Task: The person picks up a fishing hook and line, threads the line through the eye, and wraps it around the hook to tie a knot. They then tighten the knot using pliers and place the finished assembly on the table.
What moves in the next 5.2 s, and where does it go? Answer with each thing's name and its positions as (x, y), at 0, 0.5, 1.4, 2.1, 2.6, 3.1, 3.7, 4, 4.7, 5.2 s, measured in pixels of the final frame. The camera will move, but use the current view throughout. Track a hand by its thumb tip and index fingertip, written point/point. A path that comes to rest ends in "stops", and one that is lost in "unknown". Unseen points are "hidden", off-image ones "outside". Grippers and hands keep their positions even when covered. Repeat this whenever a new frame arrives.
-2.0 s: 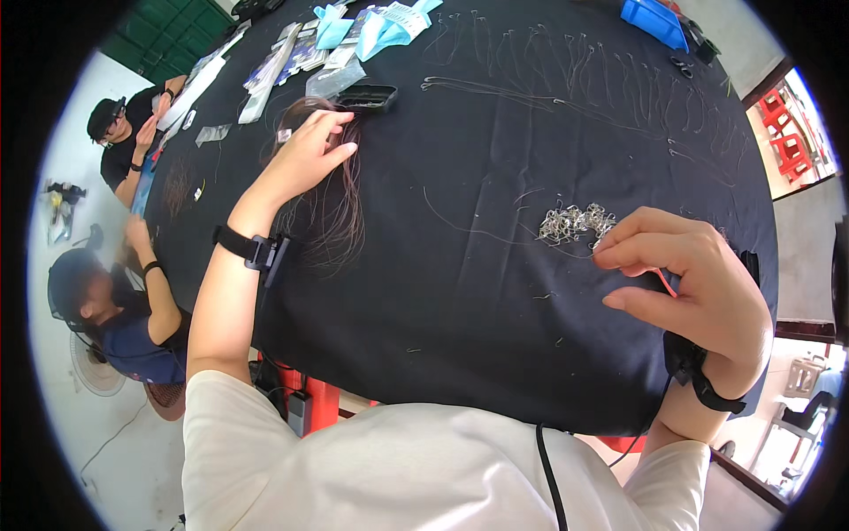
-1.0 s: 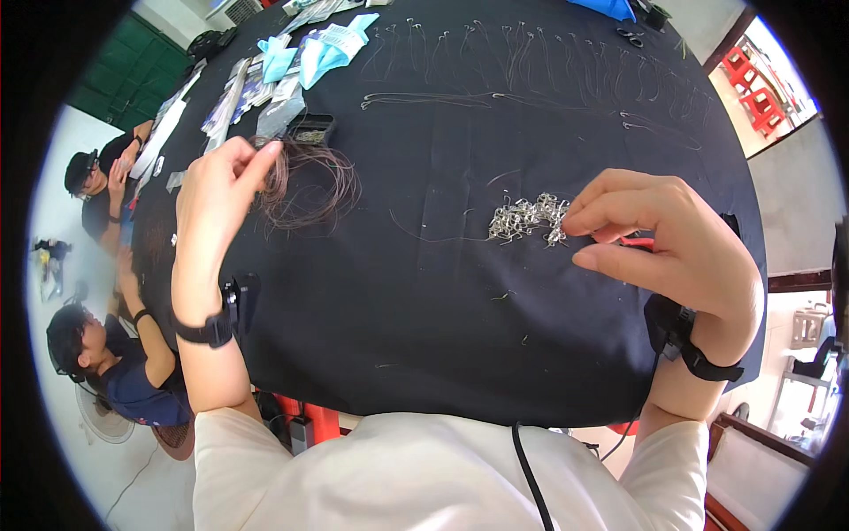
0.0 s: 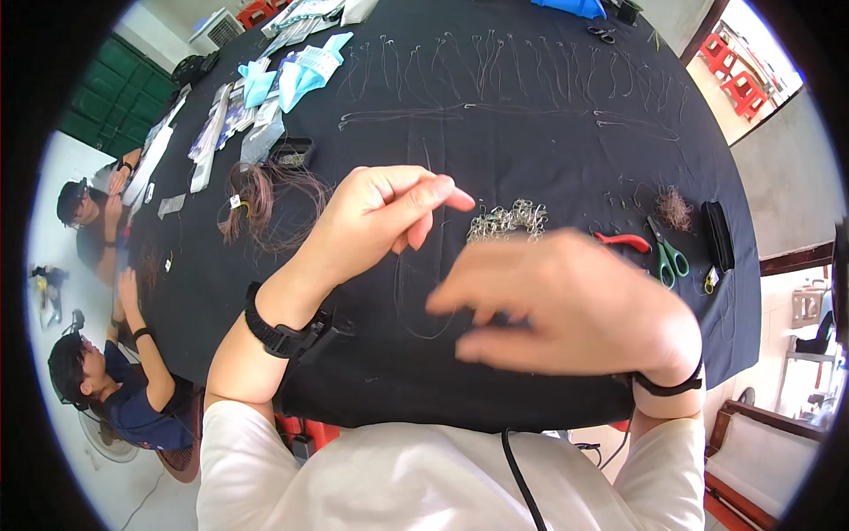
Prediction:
thin brown fishing line strand: (409, 328) (395, 354) (385, 188) (496, 199) (486, 197) (482, 192) (482, 186) (475, 179) (486, 185) (484, 188)
left hand: (448, 181)/(462, 207) (457, 254)/(464, 262) (260, 195)/(259, 182) (485, 196)/(488, 201) (472, 190)/(476, 201) (470, 185)/(477, 195) (471, 185)/(479, 194) (466, 177)/(474, 185) (467, 182)/(475, 192) (466, 185)/(474, 194)
right hand: (476, 340)/(459, 308) (496, 203)/(473, 171) (520, 195)/(527, 190) (517, 201)/(525, 198) (551, 199)/(548, 199) (497, 208)/(501, 200) (501, 210)/(501, 207) (489, 213)/(490, 212) (514, 208)/(510, 200) (508, 204)/(505, 198)

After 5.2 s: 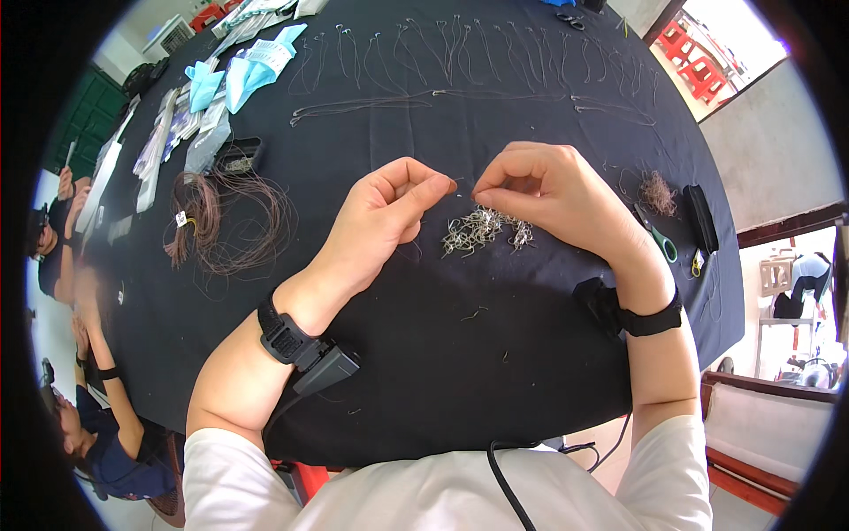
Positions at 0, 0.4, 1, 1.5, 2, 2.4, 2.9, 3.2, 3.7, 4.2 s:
left hand: (442, 178)/(450, 189) (441, 177)/(450, 188) (445, 180)/(453, 190) (442, 179)/(449, 191) (444, 179)/(446, 192) (448, 187)/(453, 200) (449, 181)/(455, 198) (447, 184)/(458, 199) (454, 189)/(462, 201) (453, 191)/(457, 205)
right hand: (491, 197)/(486, 191) (485, 175)/(475, 180) (481, 178)/(468, 176) (472, 182)/(463, 174) (481, 186)/(485, 178) (479, 198)/(488, 193) (482, 192)/(495, 188) (480, 192)/(489, 189) (485, 196)/(498, 185) (486, 198)/(497, 184)

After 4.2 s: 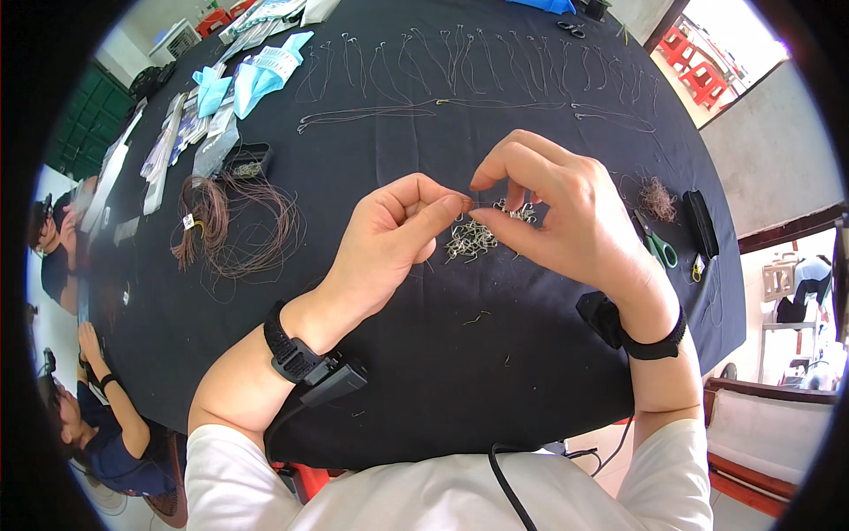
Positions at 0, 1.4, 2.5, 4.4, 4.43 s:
thin brown fishing line strand: (472, 198) (476, 185) (533, 123) (511, 173) (511, 173)
small metal fishing hook: (468, 199) (464, 189) (426, 100) (504, 175) (504, 175)
left hand: (457, 198)/(461, 211) (451, 190)/(453, 196) (414, 103)/(415, 112) (482, 184)/(481, 172) (482, 184)/(481, 172)
right hand: (489, 204)/(499, 191) (506, 185)/(514, 170) (759, 107)/(758, 107) (542, 177)/(552, 168) (542, 177)/(552, 169)

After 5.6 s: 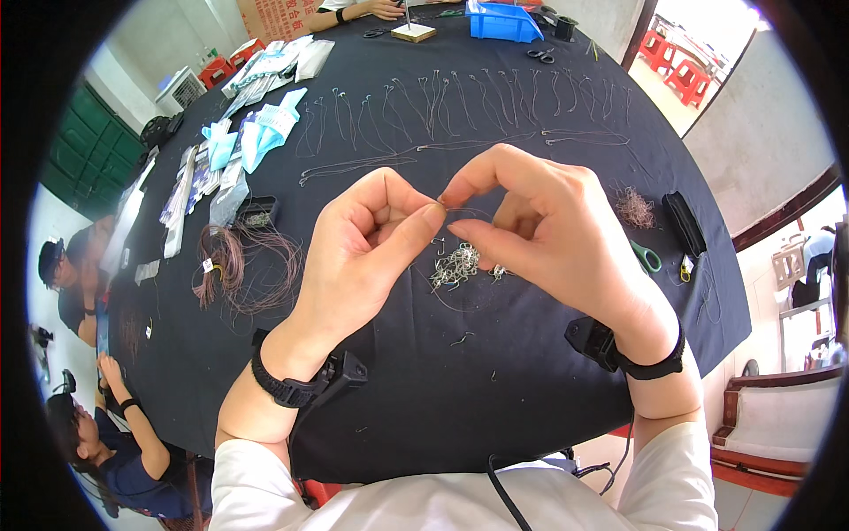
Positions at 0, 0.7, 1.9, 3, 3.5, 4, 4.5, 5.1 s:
thin brown fishing line strand: (464, 210) (466, 209) (455, 206) (447, 223) (414, 229) (432, 215) (439, 210) (414, 230)
small metal fishing hook: (443, 207) (444, 206) (440, 211) (446, 233) (410, 193) (431, 214) (444, 221) (421, 196)
left hand: (437, 211)/(425, 220) (436, 207)/(429, 216) (433, 218)/(417, 224) (432, 244)/(416, 245) (401, 201)/(384, 210) (420, 224)/(409, 227) (427, 229)/(413, 234) (408, 206)/(398, 211)
right hand: (471, 233)/(474, 201) (468, 234)/(469, 195) (484, 200)/(472, 185) (452, 210)/(462, 216) (437, 227)/(452, 229) (452, 212)/(461, 202) (454, 203)/(454, 192) (439, 243)/(453, 235)

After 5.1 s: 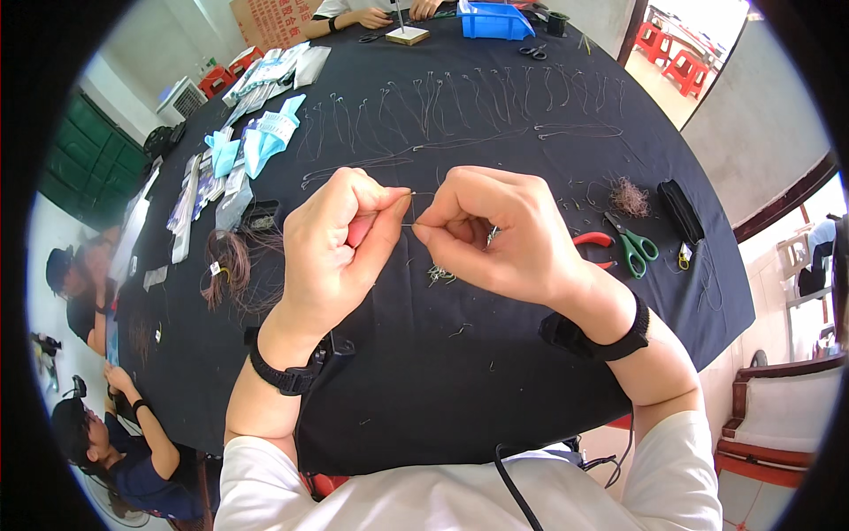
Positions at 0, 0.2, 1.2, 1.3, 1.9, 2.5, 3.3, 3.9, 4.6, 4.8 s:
thin brown fishing line strand: (407, 224) (418, 210) (425, 203) (431, 196) (413, 221) (409, 224) (423, 199) (429, 195) (418, 203) (427, 196)
small metal fishing hook: (413, 192) (420, 200) (432, 211) (433, 212) (423, 193) (417, 194) (422, 200) (434, 212) stops
left hand: (401, 202)/(391, 207) (403, 212)/(399, 215) (411, 217)/(412, 206) (418, 220)/(415, 211) (404, 208)/(404, 197) (401, 206)/(399, 200) (410, 212)/(403, 205) (418, 220)/(412, 211) (413, 222)/(401, 216) (420, 221)/(407, 216)
right hand: (431, 236)/(444, 227) (438, 218)/(447, 209) (441, 209)/(456, 201) (444, 192)/(457, 177) (434, 228)/(448, 220) (431, 222)/(443, 214) (431, 198)/(436, 195) (438, 194)/(449, 180) (438, 204)/(450, 196) (441, 187)/(449, 177)

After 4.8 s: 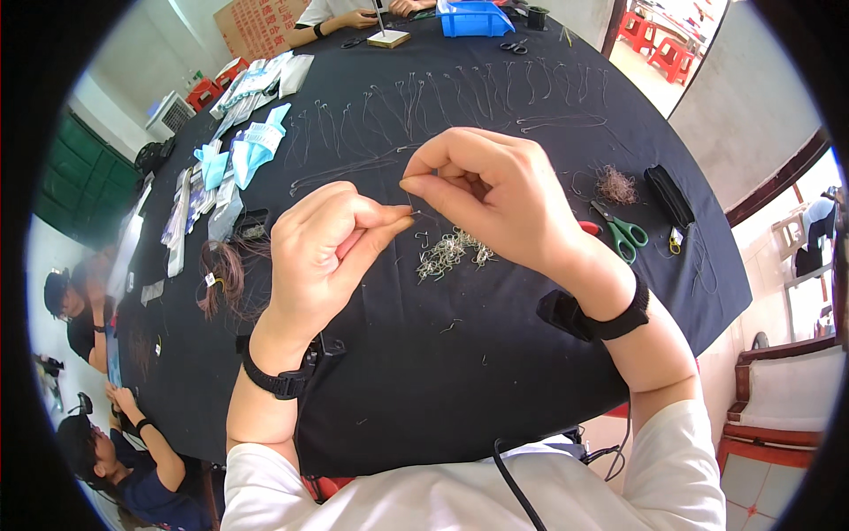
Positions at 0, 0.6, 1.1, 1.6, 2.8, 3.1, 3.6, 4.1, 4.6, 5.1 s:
thin brown fishing line strand: (407, 196) (392, 225) (403, 208) (403, 204) (364, 180) (356, 164) (406, 203) (411, 193) (422, 176) (422, 180)
small metal fishing hook: (415, 211) (402, 196) (406, 205) hidden (274, 140) (281, 149) (387, 190) (400, 190) stops
red-handled needle-nose pliers: (588, 228) (588, 228) (588, 228) (588, 228) (588, 228) (588, 228) (548, 239) (464, 198) (469, 208) (468, 207)
left hand: (403, 221)/(389, 217) (385, 208)/(382, 204) (392, 216)/(382, 210) (397, 220)/(393, 213) (255, 158)/(264, 140) (272, 160)/(285, 153) (379, 193)/(374, 196) (392, 195)/(384, 197) (396, 202)/(389, 198) (398, 203)/(389, 198)
right hand: (420, 187)/(428, 176) (417, 228)/(428, 222) (416, 215)/(423, 202) (425, 209)/(431, 201) (432, 197)/(425, 194) (514, 87)/(503, 76) (569, 253)/(572, 242) (498, 231)/(510, 219) (491, 250)/(500, 226) (489, 249)/(496, 226)

